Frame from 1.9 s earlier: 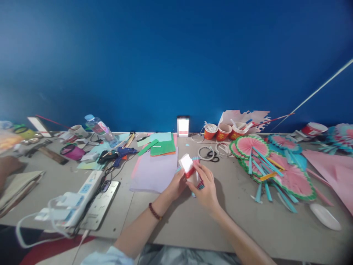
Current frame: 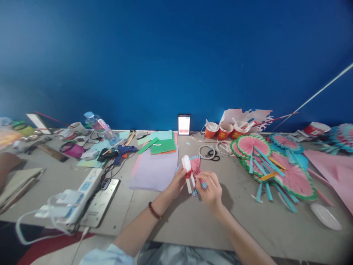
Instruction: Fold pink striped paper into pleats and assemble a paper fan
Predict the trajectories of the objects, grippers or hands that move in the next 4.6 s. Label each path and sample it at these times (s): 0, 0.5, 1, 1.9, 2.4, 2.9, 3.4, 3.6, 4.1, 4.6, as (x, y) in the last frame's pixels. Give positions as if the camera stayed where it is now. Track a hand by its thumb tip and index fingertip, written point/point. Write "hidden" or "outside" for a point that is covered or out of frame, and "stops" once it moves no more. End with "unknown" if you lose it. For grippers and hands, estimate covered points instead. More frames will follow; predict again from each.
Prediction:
white card wound with red thread: (189, 174) (190, 175) (189, 174) (189, 177) (190, 174) (195, 172) (199, 168) (203, 166) (196, 169) (198, 158)
left hand: (187, 169)/(193, 166) (192, 174)/(193, 166) (189, 173)/(190, 165) (184, 168)/(197, 170) (190, 173)/(190, 162) (189, 168)/(193, 165) (193, 173)/(192, 174) (192, 171)/(191, 175) (194, 175)/(194, 167) (193, 162)/(195, 157)
right hand: (199, 179)/(196, 179) (198, 179)/(193, 178) (199, 179)/(196, 178) (202, 177)/(199, 176) (198, 181)/(194, 180) (203, 172)/(203, 167) (208, 169)/(208, 164) (210, 168)/(210, 164) (204, 170)/(203, 165) (208, 167)/(208, 152)

